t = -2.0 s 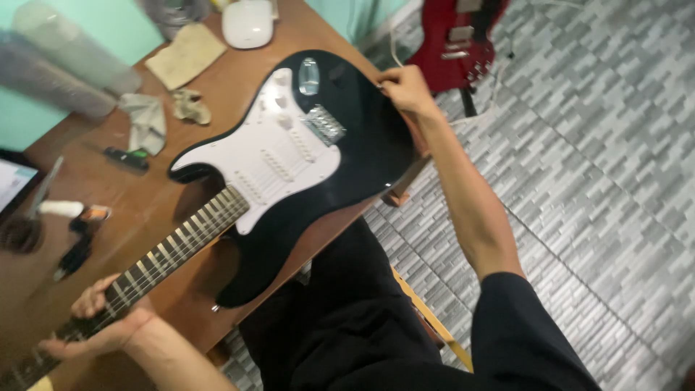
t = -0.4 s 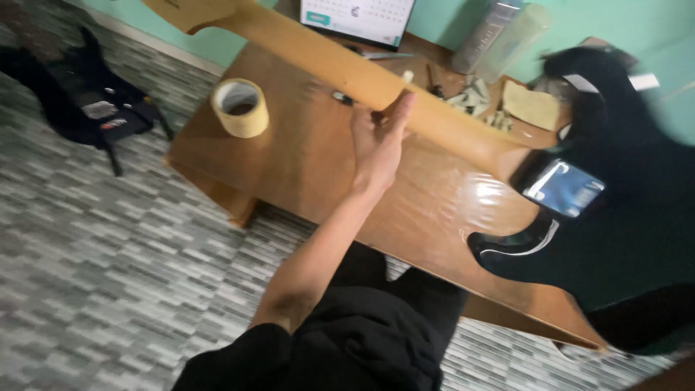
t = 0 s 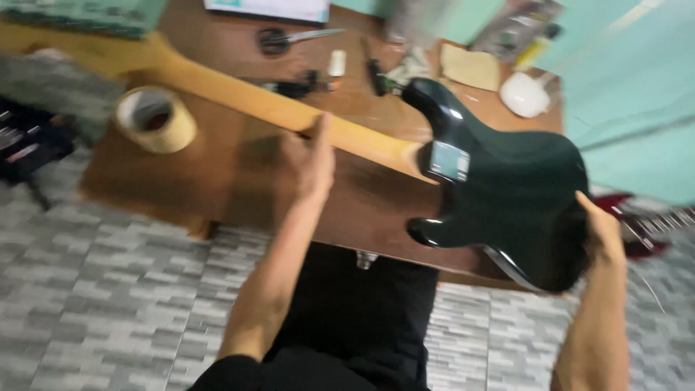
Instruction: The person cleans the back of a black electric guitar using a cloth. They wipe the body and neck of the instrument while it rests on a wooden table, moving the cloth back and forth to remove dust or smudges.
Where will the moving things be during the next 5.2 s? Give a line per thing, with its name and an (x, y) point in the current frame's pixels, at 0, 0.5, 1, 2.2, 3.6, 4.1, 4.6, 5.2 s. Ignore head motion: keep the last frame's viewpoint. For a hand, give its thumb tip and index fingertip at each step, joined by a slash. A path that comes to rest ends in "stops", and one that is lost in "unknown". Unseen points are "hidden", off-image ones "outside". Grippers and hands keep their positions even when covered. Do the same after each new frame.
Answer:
black electric guitar with maple neck: (462, 166) (453, 166) (442, 170) (434, 176) (441, 179) stops
grey cleaning cloth: (408, 68) (408, 68) (408, 68) (408, 68) (414, 74) (406, 198) (301, 192) (297, 198)
small spray bottle with white top: (336, 70) (336, 70) (336, 70) (336, 70) (336, 70) (336, 70) (335, 57) (344, 291)
left hand: (324, 114)/(309, 120) (322, 130)/(310, 146) (311, 135)/(297, 145) (306, 139)/(295, 138) (316, 178)/(318, 182) (401, 173)/(396, 165) (302, 195)/(271, 177) (342, 271)/(359, 274)
right hand: (577, 190)/(575, 203) (567, 187)/(574, 205) (560, 190)/(568, 209) (554, 196)/(560, 216) (439, 69)/(437, 74) (422, 141)/(415, 137) (334, 55)/(337, 57) (345, 286)/(334, 285)

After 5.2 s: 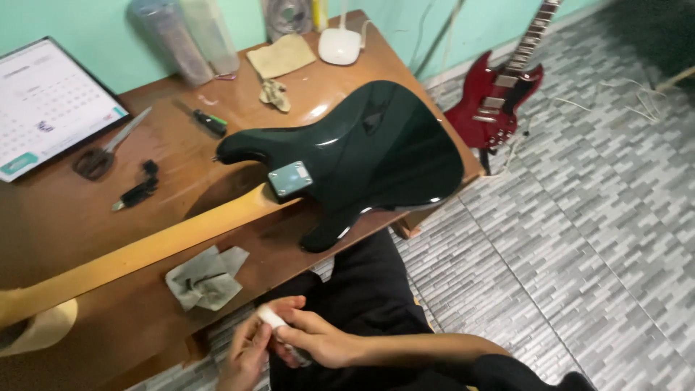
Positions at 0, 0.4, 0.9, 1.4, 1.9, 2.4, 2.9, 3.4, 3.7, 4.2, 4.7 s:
small spray bottle with white top: (282, 331) (333, 301) (425, 174) (430, 131) (409, 162) (399, 195) (397, 159) (377, 206) (430, 200) (401, 200) (280, 157)
small clear bottle cap: (265, 314) (173, 335) (239, 321) (242, 323) (241, 324) (245, 321) (242, 323) (243, 326) (251, 321) (258, 320) (246, 327)
left hand: (265, 319)/(293, 303) (170, 338)/(197, 321) (229, 320)/(252, 313) (239, 321)/(259, 316) (239, 322)/(260, 317) (244, 319)/(264, 315) (241, 322)/(261, 317) (243, 324)/(262, 319) (249, 319)/(268, 309) (258, 321)/(260, 306) (247, 327)/(251, 314)
right hand: (276, 329)/(272, 333) (341, 307)/(324, 279) (417, 172)/(419, 151) (422, 129)/(421, 112) (400, 162)/(401, 141) (393, 193)/(390, 176) (391, 157)/(390, 143) (370, 208)/(368, 190) (423, 196)/(423, 181) (393, 201)/(397, 180) (276, 157)/(268, 144)

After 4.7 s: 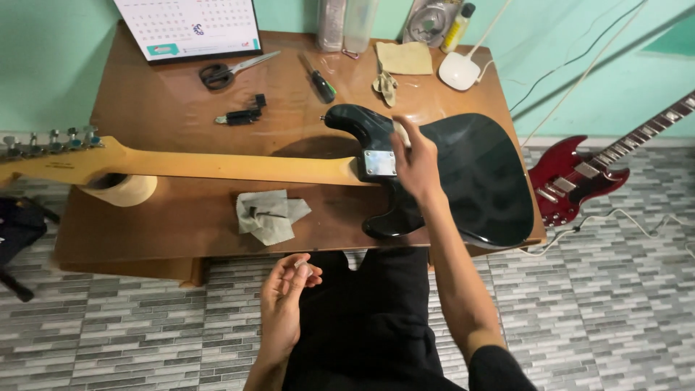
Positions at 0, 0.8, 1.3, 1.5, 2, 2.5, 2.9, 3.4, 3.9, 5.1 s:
small spray bottle with white top: (402, 136) (408, 129) (324, 178) (308, 177) (279, 175) hidden hidden hidden (240, 238) (281, 81)
small clear bottle cap: (302, 266) (298, 265) (299, 266) (275, 270) (251, 273) (230, 279) (218, 283) (200, 285) (229, 232) hidden
left hand: (304, 266)/(309, 257) (301, 266)/(306, 257) (301, 265)/(306, 256) (276, 267)/(284, 258) (249, 271)/(258, 261) (229, 278)/(236, 267) (216, 281)/(225, 270) (193, 283)/(206, 271) (237, 232)/(228, 221) (220, 245)/(224, 237)
right hand: (395, 135)/(391, 121) (401, 124)/(399, 118) (317, 177)/(325, 158) (302, 178)/(307, 162) (274, 178)/(276, 166) (222, 172)/(224, 161) (181, 175)/(181, 157) (165, 183)/(154, 147) (235, 256)/(213, 218) (276, 86)/(300, 42)

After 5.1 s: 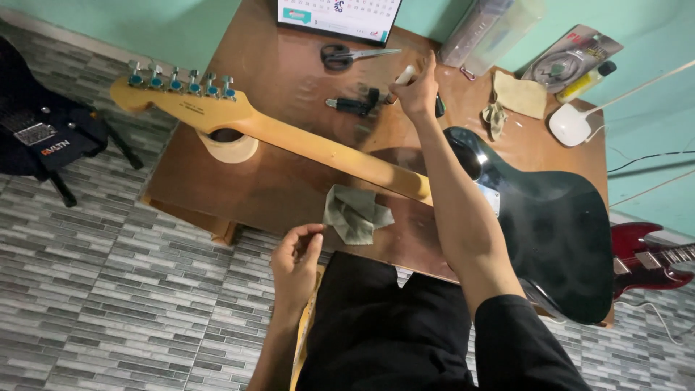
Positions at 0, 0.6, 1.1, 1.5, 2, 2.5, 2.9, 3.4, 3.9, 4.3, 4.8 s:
grey cleaning cloth: (355, 214) (354, 210) (411, 212) (386, 163) (249, 137) (241, 128) (327, 148) (332, 156) (396, 166) (399, 172) (304, 125)
left hand: (318, 236)/(323, 229) (334, 201)/(327, 194) (374, 198)/(375, 192) (365, 152)/(358, 138) (246, 217)/(244, 212) (253, 225)/(255, 222) (268, 222)/(268, 218) (295, 207)/(294, 200) (384, 177)/(386, 164) (393, 172)/(383, 176) (309, 174)/(310, 157)
right hand: (391, 86)/(433, 49) (364, 201)/(375, 203) (426, 212)/(428, 208) (359, 186)/(377, 150) (265, 153)/(261, 116) (240, 135)/(253, 96) (308, 161)/(333, 138) (328, 163)/(343, 140) (390, 193)/(398, 159) (389, 188)/(399, 158) (294, 147)/(302, 130)

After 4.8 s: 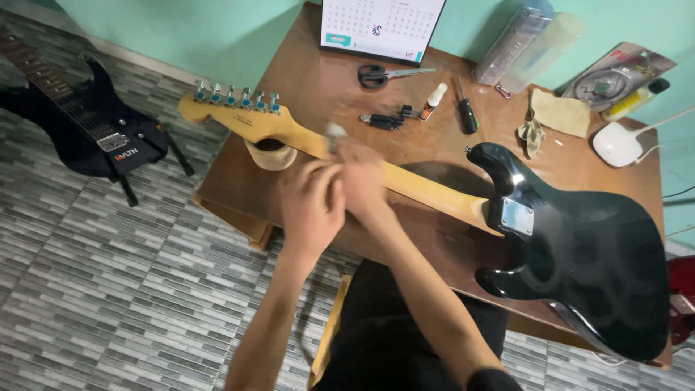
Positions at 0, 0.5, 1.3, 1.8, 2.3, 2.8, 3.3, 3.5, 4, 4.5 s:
grey cleaning cloth: (337, 138) (376, 174) (455, 205) (452, 193) (445, 194) (394, 212) (459, 195) (399, 175) (342, 149) (363, 159)
left hand: (339, 183)/(341, 167) (304, 205)/(307, 193) (327, 205)/(331, 198) (331, 206)/(337, 200) (335, 209)/(341, 204) (332, 213)/(339, 208) (331, 215)/(336, 211) (331, 215)/(336, 211) (312, 213)/(317, 208) (298, 216)/(302, 211)
right hand: (327, 159)/(336, 143) (382, 191)/(390, 167) (427, 227)/(468, 197) (419, 222)/(453, 191) (433, 219)/(440, 202) (388, 228)/(384, 219) (435, 212)/(444, 197) (397, 204)/(396, 186) (332, 165)/(345, 148) (352, 176)/(364, 146)

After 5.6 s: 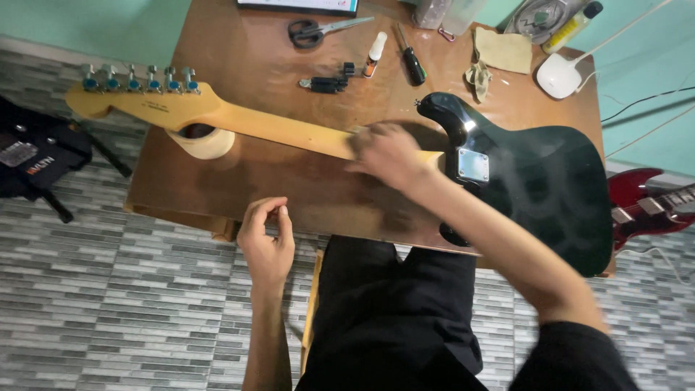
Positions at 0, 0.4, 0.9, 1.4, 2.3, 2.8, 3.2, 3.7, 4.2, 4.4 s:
grey cleaning cloth: (362, 141) (336, 139) (437, 165) (320, 134) (221, 102) (238, 121) (245, 118) (340, 135) (351, 169) (356, 177)
left hand: (281, 205)/(285, 199) (277, 205)/(281, 199) (294, 206)/(298, 200) (282, 208)/(286, 202) (264, 215)/(268, 208) (264, 219)/(268, 212) (260, 215)/(262, 209) (332, 146)/(334, 139) (356, 163)/(335, 177) (358, 171)/(336, 188)
right hand: (349, 169)/(357, 137) (334, 163)/(336, 140) (437, 185)/(435, 155) (315, 157)/(316, 128) (228, 134)/(211, 113) (245, 141)/(227, 109) (253, 140)/(234, 112) (354, 169)/(350, 126) (366, 149)/(357, 137) (368, 149)/(357, 139)

